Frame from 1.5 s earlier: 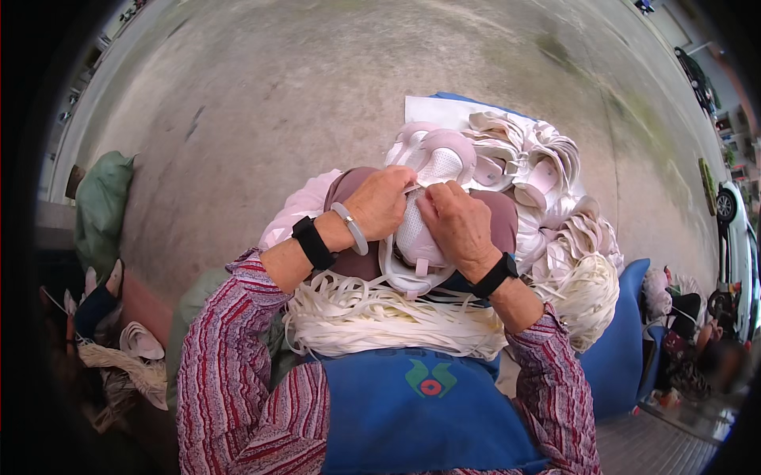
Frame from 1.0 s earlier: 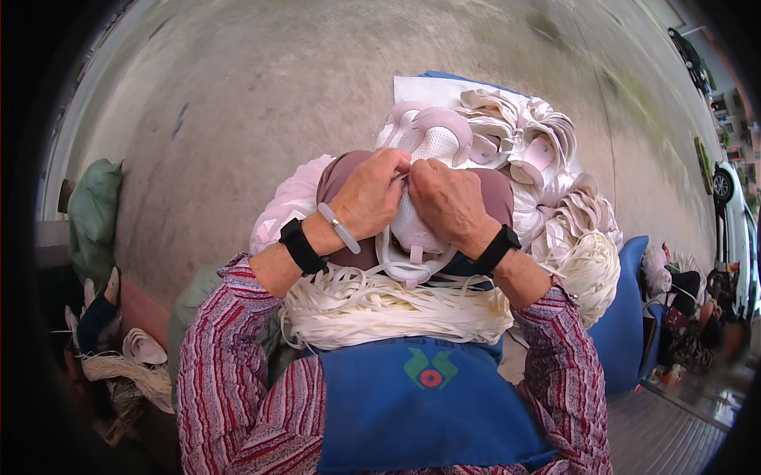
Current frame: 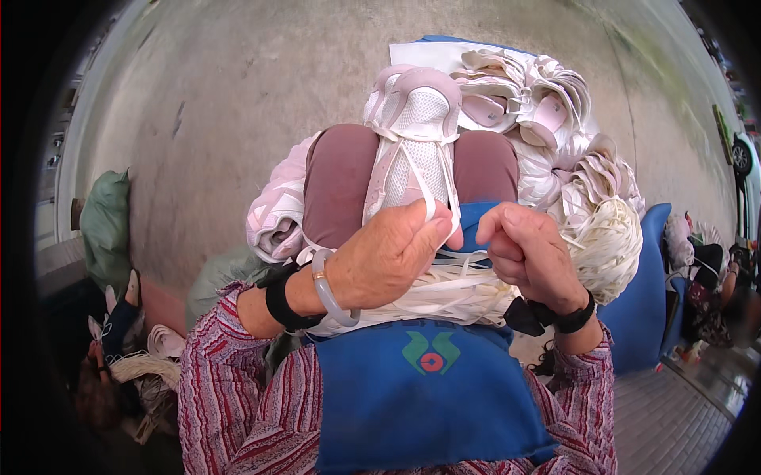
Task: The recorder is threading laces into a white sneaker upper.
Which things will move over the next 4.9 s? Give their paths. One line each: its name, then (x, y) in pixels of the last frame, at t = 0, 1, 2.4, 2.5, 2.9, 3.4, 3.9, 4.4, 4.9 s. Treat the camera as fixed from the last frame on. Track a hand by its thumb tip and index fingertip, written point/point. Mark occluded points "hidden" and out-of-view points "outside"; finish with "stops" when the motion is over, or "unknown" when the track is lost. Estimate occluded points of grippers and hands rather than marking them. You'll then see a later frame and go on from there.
flat white shoelace: (428, 202) (415, 219) (398, 223) (395, 221) (396, 180) (401, 175) (398, 180) (398, 200) (307, 83)
left hand: (450, 220)/(450, 241) (395, 136)/(393, 127) (418, 168)/(413, 202) (418, 164)/(427, 186) (420, 191)/(416, 205) (422, 205)/(412, 219) (404, 223)/(399, 228) (408, 253)/(396, 259) (154, 64)/(155, 72)
right hand: (504, 216)/(478, 246) (442, 284)/(432, 297) (381, 348)/(381, 333) (381, 345)/(391, 328) (469, 127)/(465, 127) (444, 136)/(446, 139) (439, 138)/(448, 150) (446, 150)/(450, 153) (629, 438)/(609, 465)

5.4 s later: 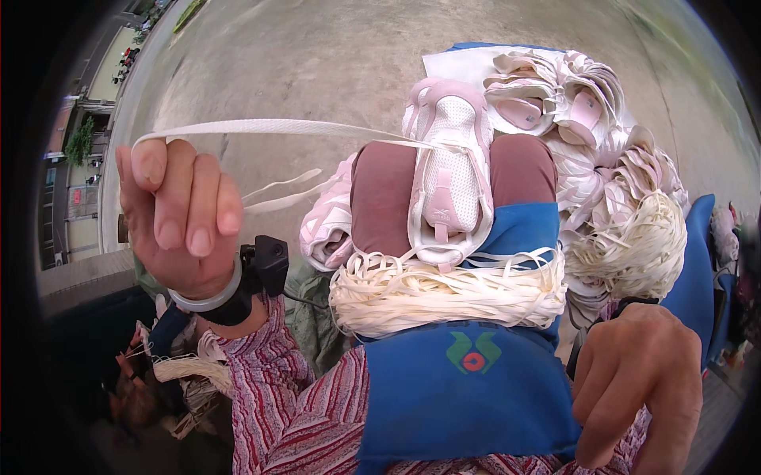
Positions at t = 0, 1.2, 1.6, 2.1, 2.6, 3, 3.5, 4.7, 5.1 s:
flat white shoelace: (291, 126) (419, 207) (420, 199) (450, 198) (459, 181) (459, 184) (450, 203) (441, 157) (439, 152)
left hand: (124, 153)/(140, 178) (400, 224)/(430, 238) (413, 174)/(443, 181) (461, 195)/(482, 217) (473, 212)/(499, 248) (486, 252)/(498, 269) (443, 215)/(481, 233) (294, 183)/(302, 194) (163, 223)/(166, 212)
right hand: (653, 464)/outside (420, 248)/(438, 262) (422, 277)/(433, 275) (483, 292)/(485, 287) (471, 219)/(455, 191) (464, 208)/(466, 207) (457, 228)/(450, 217) (553, 176)/(543, 198) (595, 175)/(589, 189)

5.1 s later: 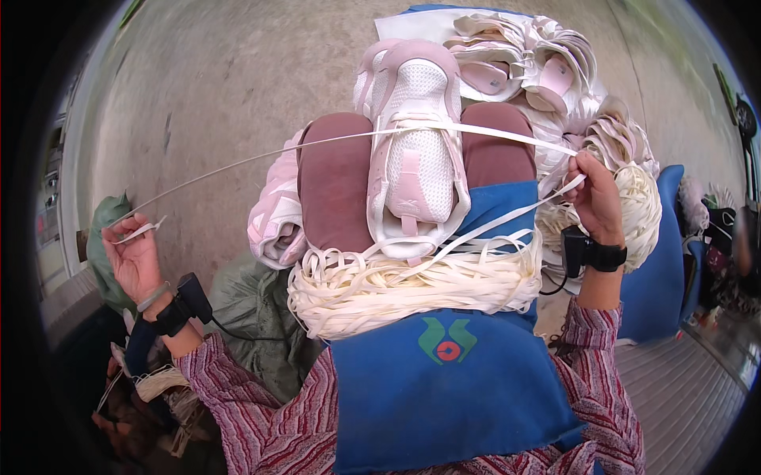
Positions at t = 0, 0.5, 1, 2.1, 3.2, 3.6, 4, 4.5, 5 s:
left hand: (109, 240)/(109, 228) (185, 160)/(201, 145) (359, 145)/(363, 134) (316, 166)/(324, 168) (364, 134)/(358, 138) (351, 137)/(355, 129) (353, 154)/(358, 143) (347, 146)/(353, 134) (339, 153)/(344, 140)
right hand: (581, 153)/(574, 167) (490, 140)/(476, 122) (471, 143)/(464, 132) (500, 210)/(503, 204) (502, 207)/(496, 196) (465, 143)/(456, 126) (448, 142)/(453, 127) (447, 145)/(447, 134) (446, 132)/(443, 123)

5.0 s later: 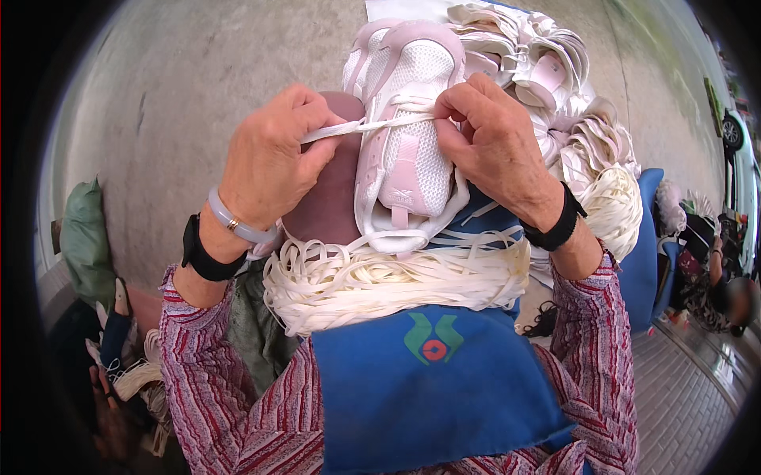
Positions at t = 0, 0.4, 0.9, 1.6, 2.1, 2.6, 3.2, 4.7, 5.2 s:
flat white shoelace: (398, 120) (396, 120) (391, 113) (420, 115) (419, 112) (406, 111) (406, 100) (414, 106) (413, 109)
left hand: (327, 136)/(334, 122) (328, 129)/(331, 117) (352, 98)/(358, 96) (411, 125)/(396, 132) (407, 120)/(392, 122) (395, 118)/(380, 112) (401, 112)/(376, 104) (291, 82)/(288, 103) (349, 85)/(354, 83)
right hand: (445, 121)/(444, 111) (443, 120)/(443, 110) (443, 121)/(439, 112) (458, 124)/(454, 116) (452, 122)/(451, 120) (424, 124)/(432, 126) (416, 122)/(426, 117) (490, 212)/(485, 200) (493, 214)/(488, 203)

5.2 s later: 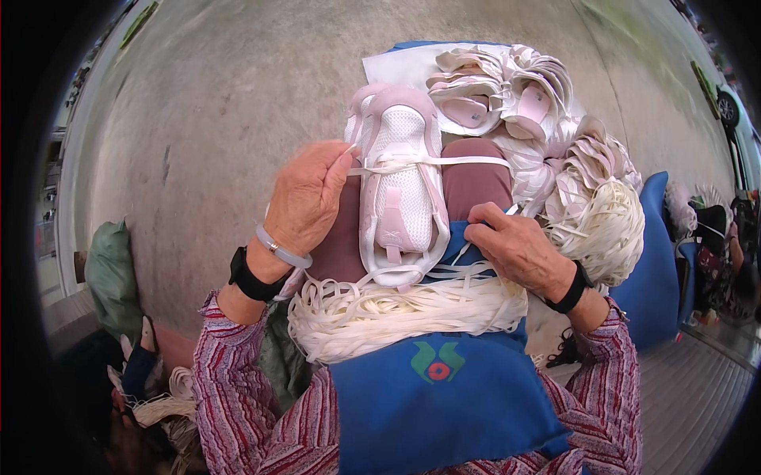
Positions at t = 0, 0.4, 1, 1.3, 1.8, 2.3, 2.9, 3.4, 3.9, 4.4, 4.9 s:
left hand: (344, 152)/(349, 148) (362, 181)/(360, 180) (353, 183)/(351, 183) (347, 184)/(344, 185) (339, 172)/(345, 164) (354, 196)/(357, 198) (359, 176)/(364, 181) (360, 176)/(361, 174) (363, 178)/(364, 176) (376, 192)/(369, 168) (369, 200)/(376, 173)
right hand: (483, 245)/(476, 236) (462, 180)/(452, 149) (490, 174)/(479, 159) (481, 184)/(482, 176) (504, 177)/(503, 165) (485, 251)/(481, 245) (483, 251)/(472, 243) (480, 256)/(479, 247) (465, 198)/(463, 194) (455, 176)/(454, 175) (446, 173)/(447, 184)

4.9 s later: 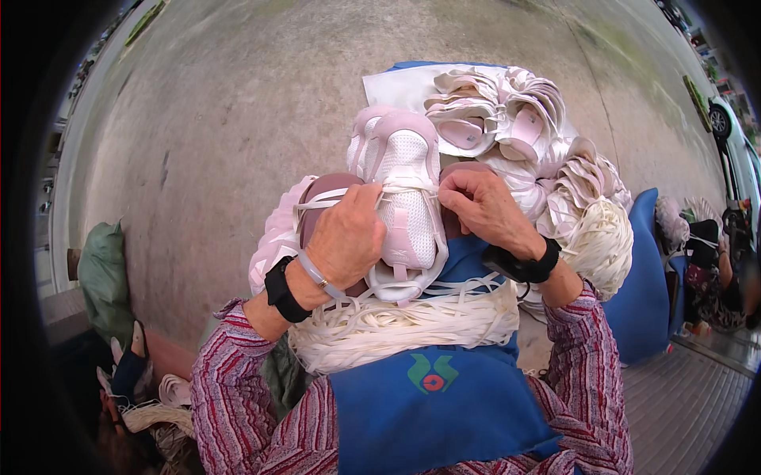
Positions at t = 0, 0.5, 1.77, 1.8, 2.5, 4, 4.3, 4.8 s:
white and pink sneaker upper: (404, 204) (402, 198) (355, 228) (355, 228) (355, 228) (407, 203) (407, 197) (406, 195)
flat white shoelace: (407, 188) (409, 183) (375, 220) (372, 221) (487, 254) (419, 236) (410, 227) (390, 233)
left hand: (372, 217)/(379, 191) (376, 206)/(377, 202) (494, 373)/(515, 351) (499, 384)/(522, 360) (445, 181)/(478, 206) (381, 192)/(366, 213) (388, 182)/(372, 209) (413, 227)/(408, 225)
right hand: (445, 194)/(445, 203) (411, 224)/(438, 198) (475, 234)/(473, 235) (512, 261)/(502, 258) unknown

